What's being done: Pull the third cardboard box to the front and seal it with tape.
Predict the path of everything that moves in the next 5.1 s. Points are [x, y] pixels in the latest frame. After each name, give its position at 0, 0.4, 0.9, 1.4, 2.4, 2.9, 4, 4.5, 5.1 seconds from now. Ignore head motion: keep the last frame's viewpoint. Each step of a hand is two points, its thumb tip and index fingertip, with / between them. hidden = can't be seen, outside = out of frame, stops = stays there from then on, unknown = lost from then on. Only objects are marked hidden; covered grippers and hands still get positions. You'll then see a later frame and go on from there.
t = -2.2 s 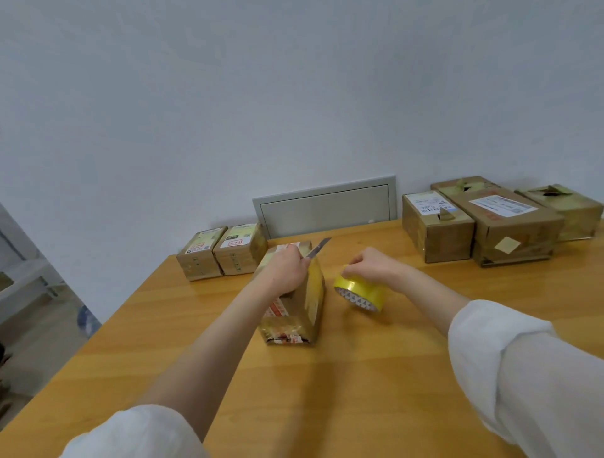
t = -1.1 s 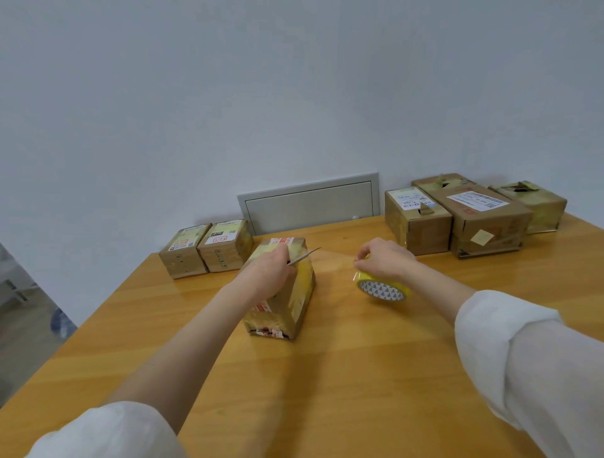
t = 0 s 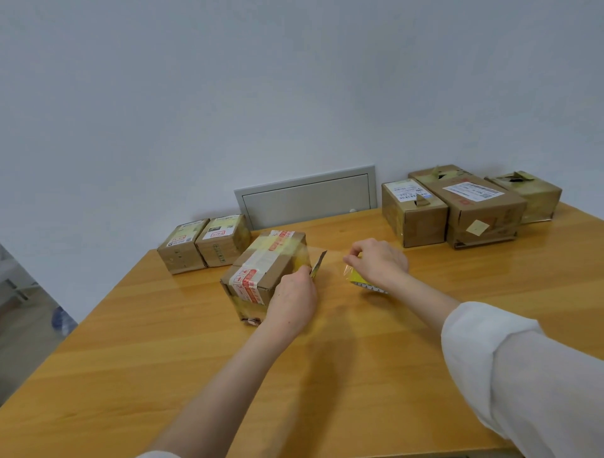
cardboard box with yellow label and red-white tape: [265, 274] [265, 274] [266, 270] [267, 269] [271, 265] [274, 256] [249, 254] stops
yellow packing tape roll: [368, 278] [366, 278] [367, 277] [366, 277] [365, 279] [367, 280] [355, 273] [352, 274] [407, 264]
slim metal utility knife: [315, 269] [317, 271] [314, 269] [317, 267] hidden hidden [330, 307] stops
left hand: [305, 274]/[308, 283] [304, 283]/[310, 284] [302, 283]/[306, 285] [306, 279]/[308, 281] [303, 282]/[305, 281] [294, 279]/[300, 280] [329, 249]/[316, 240] [328, 242]/[329, 245] [341, 285]/[326, 271]
right hand: [344, 252]/[350, 261] [343, 254]/[348, 263] [343, 254]/[347, 263] [344, 254]/[348, 262] [341, 254]/[343, 262] [345, 252]/[348, 262] [336, 245]/[339, 255] [324, 261]/[339, 247] [377, 263]/[374, 249]

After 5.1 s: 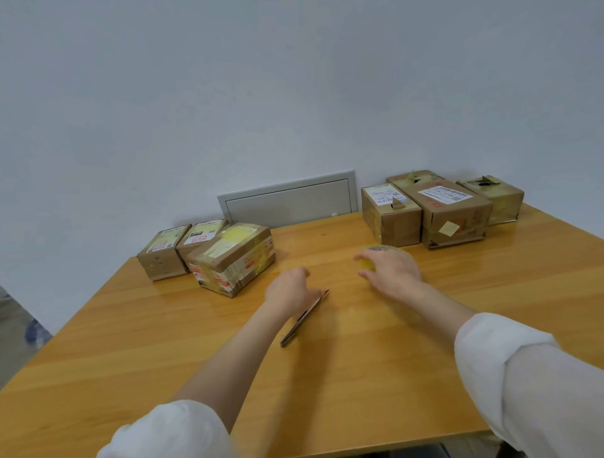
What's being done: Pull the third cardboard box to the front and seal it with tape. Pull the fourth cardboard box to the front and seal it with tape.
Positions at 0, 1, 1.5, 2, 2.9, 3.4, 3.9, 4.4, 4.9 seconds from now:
cardboard box with yellow label and red-white tape: [231, 259] [235, 259] [272, 279] [272, 280] [273, 281] [275, 283] [266, 266] [204, 208] [198, 212]
yellow packing tape roll: [381, 263] [396, 273] stops
left hand: [320, 286]/[306, 273] [218, 240]/[208, 251] [263, 251]/[245, 255] [253, 244]/[249, 246] [236, 242]/[239, 245] [271, 262]/[267, 243] [254, 260]/[245, 253] [185, 195]/[180, 194] [171, 200]/[170, 198]
right hand: [355, 264]/[352, 251] [243, 247]/[261, 233] [272, 259]/[289, 258] [273, 257]/[291, 260] [273, 258]/[291, 262] [284, 249]/[294, 255] [270, 257]/[289, 254] [214, 197]/[217, 193] [205, 214]/[215, 205]

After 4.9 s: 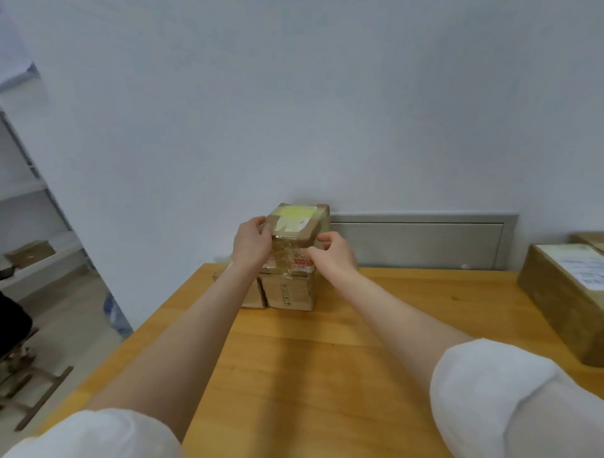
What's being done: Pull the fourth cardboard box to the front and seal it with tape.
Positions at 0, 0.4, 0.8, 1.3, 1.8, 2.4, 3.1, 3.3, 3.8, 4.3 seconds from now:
long cardboard box with white and blue shipping label: [569, 297] [569, 297] [569, 297] [573, 293] [547, 293] [381, 364] [377, 393] [377, 396] [380, 401] [384, 408]
left hand: [267, 221]/[264, 216] [365, 267]/[366, 256] [541, 308]/[531, 288] outside/[582, 301] [569, 293]/[566, 306] [417, 416]/[390, 306] [413, 429]/[403, 344] [420, 432]/[406, 349] [422, 432]/[411, 352] [460, 447]/[445, 357]
right hand: [305, 246]/[317, 233] [396, 268]/[405, 246] [572, 309]/[594, 277] outside [553, 305]/outside [443, 417]/[432, 330] [447, 438]/[446, 363] [447, 436]/[445, 362] [442, 438]/[436, 370] [444, 442]/[450, 351]

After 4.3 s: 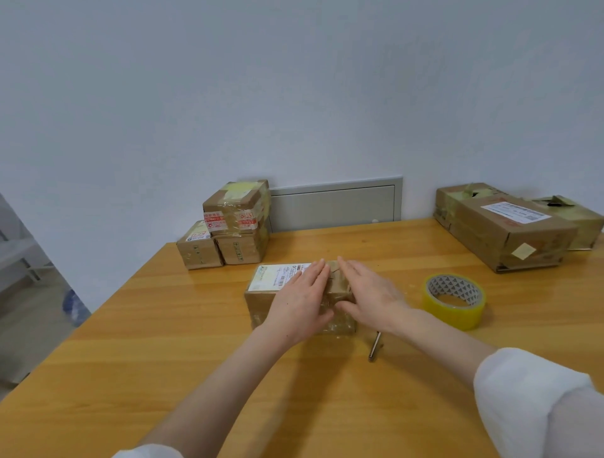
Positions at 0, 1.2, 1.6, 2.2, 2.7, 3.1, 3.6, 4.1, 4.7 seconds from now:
yellow packing tape roll: [454, 300] [454, 300] [451, 299] [381, 270] [344, 248] [314, 227] [266, 234] [292, 248] [349, 248]
slim metal utility knife: [376, 344] [376, 344] [376, 344] [376, 344] [376, 344] [386, 339] [433, 299] stops
long cardboard box with white and blue shipping label: [301, 297] [303, 298] [306, 299] [290, 309] [290, 310] [290, 310] [290, 310] [309, 325] [310, 324]
left hand: [338, 300]/[330, 254] [318, 296]/[315, 243] [308, 303]/[313, 246] [298, 307]/[283, 263] [357, 232]/[355, 247] [325, 213]/[306, 213] [272, 215]/[268, 231] [298, 230]/[299, 242] [342, 225]/[324, 209]
right hand: [331, 301]/[336, 253] [364, 276]/[376, 241] [437, 306]/[447, 306] [376, 255]/[385, 269] [346, 242]/[338, 247] [365, 326]/[377, 331] [359, 280]/[365, 274] [322, 270]/[336, 259] [335, 247]/[342, 249]

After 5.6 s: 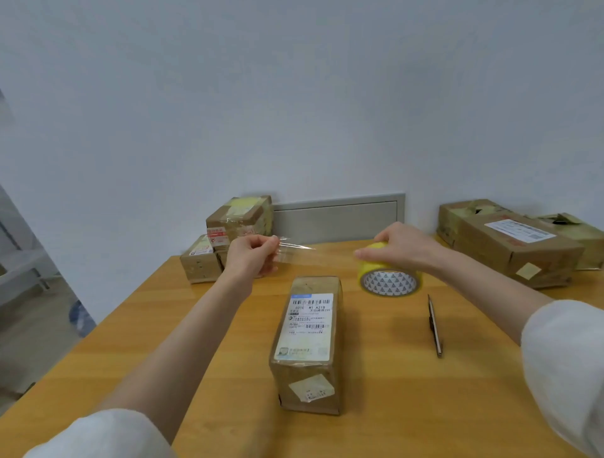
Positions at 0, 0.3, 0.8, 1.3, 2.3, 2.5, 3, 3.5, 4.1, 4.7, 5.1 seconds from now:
yellow packing tape roll: [388, 271] [379, 286] [374, 301] [368, 310] [329, 291] [322, 269] [340, 269] [371, 306] [355, 324] [348, 317] [346, 290]
long cardboard box with white and blue shipping label: [308, 344] [308, 344] [308, 344] [308, 342] [270, 335] [275, 325] [283, 329] [287, 337] [272, 337] [273, 340] [279, 324]
left hand: [275, 237]/[276, 245] [272, 263]/[274, 270] [279, 288]/[281, 293] [310, 289]/[311, 287] [299, 297]/[276, 281] [290, 286]/[280, 283] [285, 290]/[281, 286] [292, 294]/[292, 289] [296, 296]/[279, 263] [310, 321]/[302, 267] [291, 306]/[276, 282]
right hand: [352, 250]/[379, 264] [343, 260]/[361, 269] [338, 279]/[364, 283] [337, 279]/[347, 279] [323, 294]/[323, 262] [313, 268]/[320, 238] [327, 265]/[318, 248] [351, 291]/[342, 283] [330, 316]/[319, 285] [339, 317]/[337, 288] [339, 290]/[335, 244]

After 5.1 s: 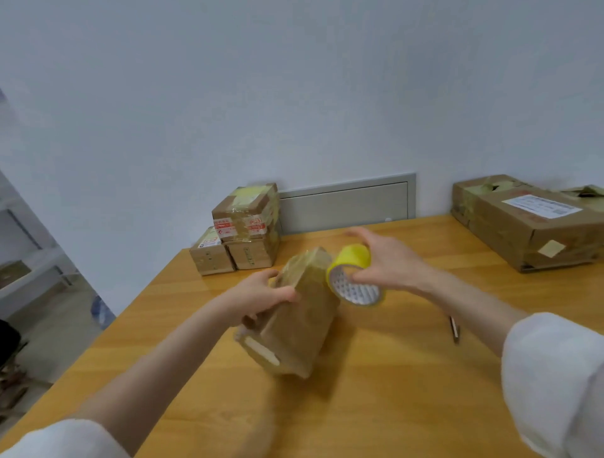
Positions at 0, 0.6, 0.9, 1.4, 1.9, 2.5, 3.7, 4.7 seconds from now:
yellow packing tape roll: [356, 277] [347, 264] [375, 277] [382, 313] [349, 305] [344, 303] [331, 250] [348, 247]
long cardboard box with white and blue shipping label: [289, 314] [298, 316] [299, 315] [300, 314] [290, 320] [288, 319] [313, 314] [321, 311]
left hand: [300, 295]/[284, 271] [307, 293]/[298, 291] [309, 296]/[296, 285] [304, 295]/[297, 285] [317, 305]/[312, 259] [312, 316]/[290, 265] [330, 316]/[302, 262] [328, 313]/[308, 263]
right hand: [349, 277]/[342, 230] [351, 266]/[333, 237] [376, 269]/[346, 251] [375, 300]/[343, 282] [343, 299]/[322, 269] [342, 298]/[326, 268] [326, 247]/[319, 217] [334, 235]/[322, 229]

